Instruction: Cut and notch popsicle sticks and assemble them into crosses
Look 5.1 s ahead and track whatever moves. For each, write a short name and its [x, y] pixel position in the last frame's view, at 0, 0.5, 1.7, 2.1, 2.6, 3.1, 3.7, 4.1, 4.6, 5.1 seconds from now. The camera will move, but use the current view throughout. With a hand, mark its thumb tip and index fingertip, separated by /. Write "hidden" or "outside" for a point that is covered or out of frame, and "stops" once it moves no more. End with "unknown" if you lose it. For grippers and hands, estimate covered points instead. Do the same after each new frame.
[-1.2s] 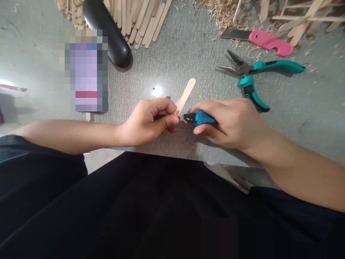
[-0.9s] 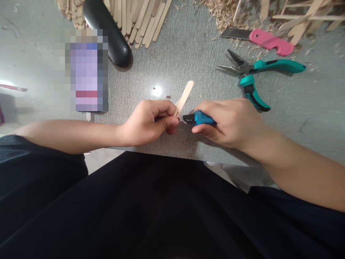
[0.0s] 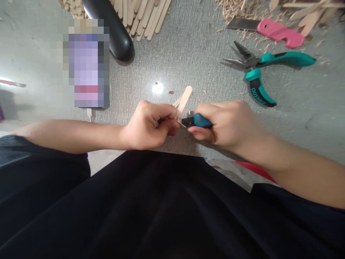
notched wooden popsicle stick: [182, 105] [182, 98] [183, 105] [187, 97] [182, 91] [185, 97] [184, 97] [178, 102] [179, 91] [182, 93]
blue utility knife: [207, 121] [219, 114] [210, 122] [216, 115] [220, 114] [216, 115] [214, 116] [209, 119] [218, 108] [215, 110]
left hand: [176, 122]/[169, 132] [183, 117]/[172, 124] [178, 125]/[166, 134] [185, 117]/[176, 125] [194, 110]/[173, 120] [197, 120]/[177, 124] [187, 117]/[175, 125] [189, 122]/[172, 128] [198, 112]/[177, 118] [200, 118]/[177, 120]
right hand: [183, 130]/[201, 125] [197, 123]/[210, 118] [182, 129]/[209, 128] [192, 122]/[215, 120] [200, 124]/[215, 122] [193, 127]/[210, 120] [191, 124]/[210, 120] [184, 126]/[200, 119] [193, 119]/[197, 109] [192, 119]/[198, 110]

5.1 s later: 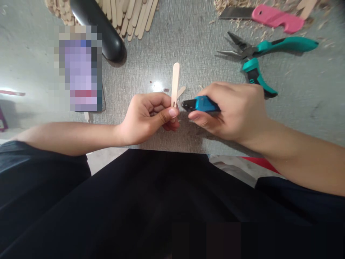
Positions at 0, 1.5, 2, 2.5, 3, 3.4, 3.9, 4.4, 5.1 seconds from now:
notched wooden popsicle stick: [175, 90] [176, 103] [177, 91] [175, 90] [180, 94] [183, 100] [179, 105] [177, 92] hidden
blue utility knife: [211, 105] [204, 119] [207, 108] [218, 102] [213, 110] [211, 114] [205, 119] [207, 110] [228, 90]
left hand: [193, 114]/[173, 118] [175, 122]/[168, 130] [194, 112]/[173, 120] [190, 111]/[173, 119] [192, 116]/[174, 121] [187, 119]/[173, 126] [174, 125]/[167, 133] [192, 112]/[170, 122] unknown
right hand: [187, 116]/[195, 106] [177, 122]/[197, 120] [177, 118]/[194, 105] [191, 121]/[202, 102] [191, 121]/[202, 115] [188, 119]/[210, 119] [182, 124]/[208, 121] [180, 117]/[197, 111] [204, 100]/[216, 98]

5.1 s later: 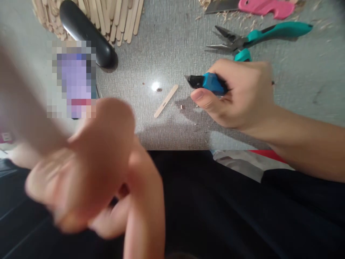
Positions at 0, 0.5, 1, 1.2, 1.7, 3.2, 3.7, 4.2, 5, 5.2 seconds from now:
notched wooden popsicle stick: hidden hidden hidden [169, 75] [172, 80] [170, 87] [172, 90] [169, 84] [176, 90] [175, 89]
blue utility knife: [218, 85] [213, 86] hidden [212, 95] [198, 99] [191, 105] [190, 109] [202, 100] [198, 106] [198, 107]
right hand: [193, 97]/[209, 94] [187, 100]/[218, 96] [189, 106]/[217, 99] [192, 110]/[202, 106] [181, 107]/[197, 104] [178, 115]/[207, 107] [176, 119]/[206, 110] [187, 108]/[209, 108] [183, 118]/[209, 109] [183, 118]/[208, 110]

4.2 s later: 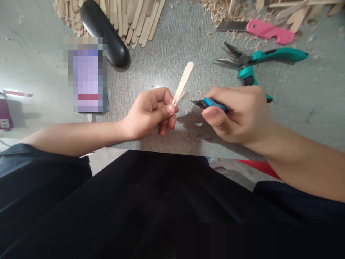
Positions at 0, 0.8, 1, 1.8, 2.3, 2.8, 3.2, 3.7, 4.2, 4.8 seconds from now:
notched wooden popsicle stick: [181, 89] [187, 95] [186, 94] [183, 93] [187, 88] [197, 100] [198, 97] [180, 91] [183, 89] [186, 84]
blue utility knife: [218, 106] [212, 112] [211, 112] [208, 113] [219, 111] [224, 100] [221, 99] [216, 89] [213, 92] [213, 92]
teal needle-nose pliers: [252, 63] [252, 63] [252, 63] [252, 63] [252, 63] [252, 63] [252, 63] [252, 63] [255, 61] [221, 107]
left hand: [197, 108]/[168, 112] [195, 117]/[170, 115] [193, 118]/[169, 115] [198, 116]/[168, 115] [195, 106]/[168, 109] [199, 117]/[176, 115] [202, 117]/[177, 115] [179, 107]/[167, 107] [176, 105]/[166, 105] [181, 100]/[167, 108]
right hand: [197, 113]/[214, 115] [191, 121]/[213, 117] [190, 122]/[212, 117] [184, 122]/[203, 115] [187, 115]/[200, 109] [181, 111]/[190, 119] [176, 112]/[192, 113] [195, 96]/[201, 83] [221, 93]/[253, 55] [214, 114]/[210, 101]

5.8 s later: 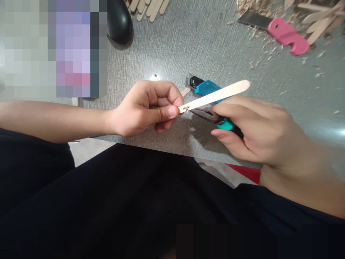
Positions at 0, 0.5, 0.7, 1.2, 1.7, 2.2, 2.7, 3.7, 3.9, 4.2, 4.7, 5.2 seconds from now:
notched wooden popsicle stick: [206, 99] [208, 96] [206, 91] [207, 94] [205, 95] [203, 94] [203, 99] [187, 92] [192, 81] [180, 65] [177, 60] [176, 59]
blue utility knife: [221, 95] [221, 95] [221, 95] [221, 95] [221, 95] [221, 95] [221, 95] [221, 95] [221, 95] [221, 95] [221, 95] [269, 57]
teal needle-nose pliers: [226, 124] [229, 117] [231, 113] [228, 122] [227, 124] [234, 122] [238, 125] [216, 137] [232, 120] [260, 76] [284, 72] [297, 69]
left hand: [201, 114]/[173, 114] [196, 112]/[172, 116] [196, 112]/[170, 114] [207, 110]/[176, 111] [206, 114]/[176, 114] [210, 115]/[176, 111] [196, 117]/[176, 113] [203, 119]/[169, 109] [199, 107]/[166, 105] [197, 85]/[164, 95] [182, 84]/[162, 90] [187, 79]/[162, 90]
right hand: [208, 130]/[207, 123] [214, 121]/[211, 115] [215, 117]/[212, 111] [210, 128]/[205, 118] [211, 132]/[204, 123] [214, 127]/[209, 120] [219, 129]/[217, 124] [205, 139]/[195, 142] [215, 120]/[205, 120] [224, 90]/[244, 69] [247, 77]/[269, 61] [196, 93]/[193, 87]

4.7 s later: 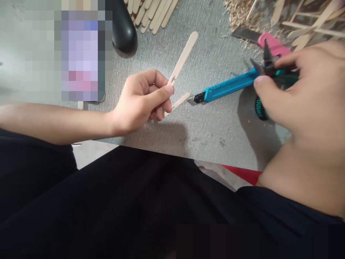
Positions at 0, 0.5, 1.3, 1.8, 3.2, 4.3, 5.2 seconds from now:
notched wooden popsicle stick: [178, 68] [177, 67] [193, 91] [194, 103] [176, 74] [185, 74] [197, 102]
blue utility knife: [231, 86] [260, 67] [257, 85] stops
teal needle-nose pliers: [275, 79] [285, 78] stops
notched wooden popsicle stick: [178, 103] [178, 103] [196, 113] [188, 118] [205, 98] [208, 99] [186, 117]
left hand: [183, 89]/[165, 94] [188, 85]/[165, 94] [193, 109]/[171, 114] [204, 129]/[176, 128] [193, 96]/[171, 108] [206, 96]/[175, 111] [211, 129]/[178, 130]
right hand: [242, 84]/[261, 69] [196, 98]/[193, 92] [200, 115]/[200, 119] [194, 120]/[194, 125] [210, 102]/[205, 104] [204, 110]/[210, 111] [188, 125]/[194, 128]

